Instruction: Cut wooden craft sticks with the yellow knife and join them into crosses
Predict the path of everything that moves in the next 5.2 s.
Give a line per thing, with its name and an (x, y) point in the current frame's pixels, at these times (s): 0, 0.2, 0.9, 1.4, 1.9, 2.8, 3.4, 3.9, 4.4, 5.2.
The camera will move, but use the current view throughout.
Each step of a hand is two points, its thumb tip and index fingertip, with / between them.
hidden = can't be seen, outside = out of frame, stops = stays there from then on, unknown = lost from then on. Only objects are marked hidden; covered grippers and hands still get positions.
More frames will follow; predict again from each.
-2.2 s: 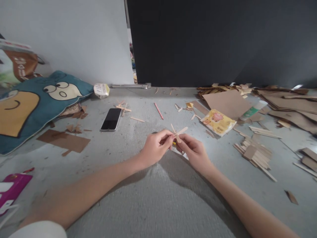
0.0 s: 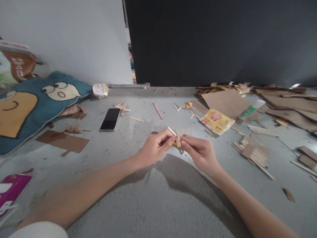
left hand: (176, 138)/(173, 145) (178, 139)/(175, 145) (175, 138)/(174, 143) (177, 137)/(176, 142) (176, 135)/(173, 141) (176, 137)/(177, 139) (174, 140)/(177, 141) (173, 140)/(176, 140) (172, 141)/(171, 139) (171, 143)/(174, 140)
right hand: (180, 142)/(175, 150) (181, 143)/(177, 151) (181, 142)/(174, 149) (181, 142)/(175, 149) (178, 142)/(174, 150) (175, 140)/(173, 149) (176, 142)/(173, 151) (175, 141)/(171, 148) (176, 141)/(170, 148) (183, 147)/(175, 141)

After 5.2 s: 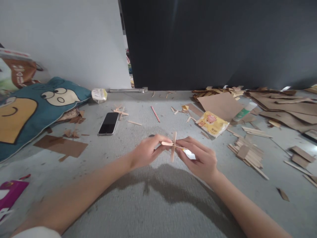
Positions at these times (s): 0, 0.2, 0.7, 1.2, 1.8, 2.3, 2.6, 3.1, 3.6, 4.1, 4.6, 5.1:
wooden craft stick cross: (174, 145) (175, 149) (175, 151) (175, 155) (176, 156) (176, 154) (175, 152) (174, 152) (172, 148) (170, 149) (170, 152) (169, 151)
left hand: (168, 146)/(171, 143) (170, 149)/(175, 148) (170, 153)/(177, 151) (169, 157)/(176, 154) (171, 157)/(175, 154) (171, 155)/(175, 154) (171, 154)/(174, 151) (171, 153)/(171, 150) (169, 151)/(171, 153) (168, 151)/(167, 154) (168, 153)/(166, 157) (169, 152)/(164, 158)
right hand: (179, 149)/(172, 144) (179, 152)/(172, 147) (180, 154)/(173, 150) (179, 157)/(175, 155) (178, 158)/(178, 160) (177, 157)/(179, 160) (177, 155)/(181, 161) (175, 155)/(179, 158) (176, 152)/(171, 151) (173, 152)/(171, 155) (173, 154)/(170, 157) (171, 155)/(172, 159)

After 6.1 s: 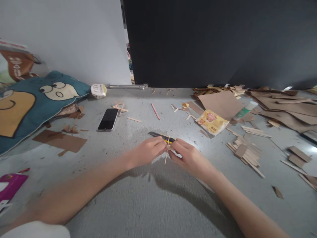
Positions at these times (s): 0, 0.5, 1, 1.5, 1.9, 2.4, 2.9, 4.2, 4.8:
wooden craft stick cross: (167, 148) (167, 148) (166, 148) (166, 148) (168, 147) (167, 140) (167, 139) (166, 138) (169, 141)
left hand: (164, 148)/(161, 155) (166, 149)/(163, 155) (166, 148)/(163, 155) (166, 147)/(163, 154) (165, 148)/(162, 153) (166, 143)/(166, 147) (167, 143)/(169, 149) (166, 143)/(165, 149) (166, 145)/(166, 151)
right hand: (170, 151)/(171, 156) (170, 151)/(172, 158) (170, 150)/(172, 157) (169, 149)/(170, 156) (170, 148)/(169, 151) (167, 144)/(168, 150) (168, 142)/(167, 151) (167, 140)/(168, 152) (168, 142)/(162, 149)

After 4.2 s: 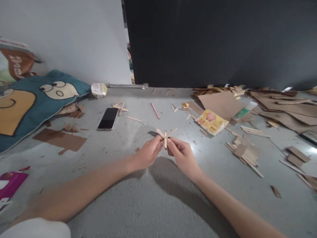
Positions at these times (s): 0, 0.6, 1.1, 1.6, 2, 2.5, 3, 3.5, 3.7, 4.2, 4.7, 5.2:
wooden craft stick cross: (165, 138) (168, 140) (169, 140) (172, 142) (171, 143) (170, 141) (173, 135) (172, 133) (171, 133) (170, 134) (169, 133) (169, 130)
left hand: (165, 142)/(164, 148) (165, 145)/(165, 150) (166, 145)/(167, 150) (167, 144)/(163, 152) (168, 142)/(162, 149) (168, 140)/(164, 147) (165, 143)/(171, 130) (166, 148)/(174, 130) (166, 147)/(173, 132) (164, 145)/(173, 132) (164, 144)/(172, 132) (158, 134)/(161, 127)
right hand: (167, 139)/(167, 151) (168, 141)/(162, 148) (168, 141)/(161, 144) (174, 140)/(173, 129) (176, 147)/(168, 139) (175, 146)/(169, 139) (178, 141)/(172, 135) (175, 139)/(169, 135) (173, 139)/(168, 138) (172, 140)/(166, 139) (172, 142)/(165, 136) (173, 138)/(167, 132)

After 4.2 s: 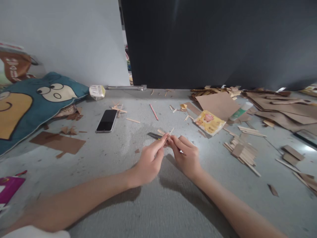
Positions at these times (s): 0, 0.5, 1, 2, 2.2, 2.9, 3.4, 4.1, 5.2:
wooden craft stick cross: (169, 136) (168, 134) (168, 132) (165, 142) (165, 142) (165, 141) (166, 137) (165, 137) (162, 136)
left hand: (163, 147)/(171, 133) (163, 145)/(171, 133) (157, 135)/(160, 128) (163, 137)/(162, 141) (161, 134)/(160, 138) (161, 134)/(160, 137) (161, 133)/(160, 134) (165, 141)/(165, 145) (163, 138)/(165, 146)
right hand: (171, 142)/(165, 140) (171, 143)/(164, 137) (172, 139)/(166, 133) (170, 142)/(168, 144) (170, 142)/(168, 143) (171, 142)/(169, 143) (173, 139)/(168, 137) (173, 139)/(172, 135) (170, 140)/(167, 141)

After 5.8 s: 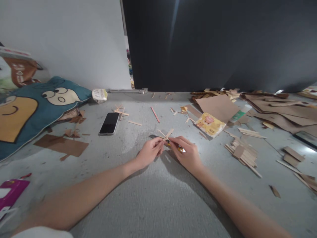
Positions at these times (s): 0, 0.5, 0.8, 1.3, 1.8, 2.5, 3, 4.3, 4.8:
wooden craft stick cross: (165, 138) (166, 138) (167, 140) (166, 141) (167, 140) (167, 138) (167, 139) (174, 127) (175, 108)
wooden craft stick cross: (122, 113) (122, 113) (122, 113) (122, 113) (122, 113) (122, 113) (122, 113) (122, 111) (154, 121)
left hand: (166, 140)/(165, 148) (165, 141)/(166, 148) (166, 142)/(166, 149) (164, 143)/(163, 151) (165, 144)/(165, 150) (167, 142)/(168, 144) (170, 144)/(166, 147) (121, 115)/(124, 116) (151, 127)/(153, 130)
right hand: (172, 143)/(166, 141) (172, 143)/(167, 141) (170, 143)/(170, 136) (170, 147)/(164, 146) (170, 144)/(166, 146) (172, 142)/(170, 143) (172, 143)/(171, 144) (177, 128)/(178, 131) (163, 125)/(160, 118)

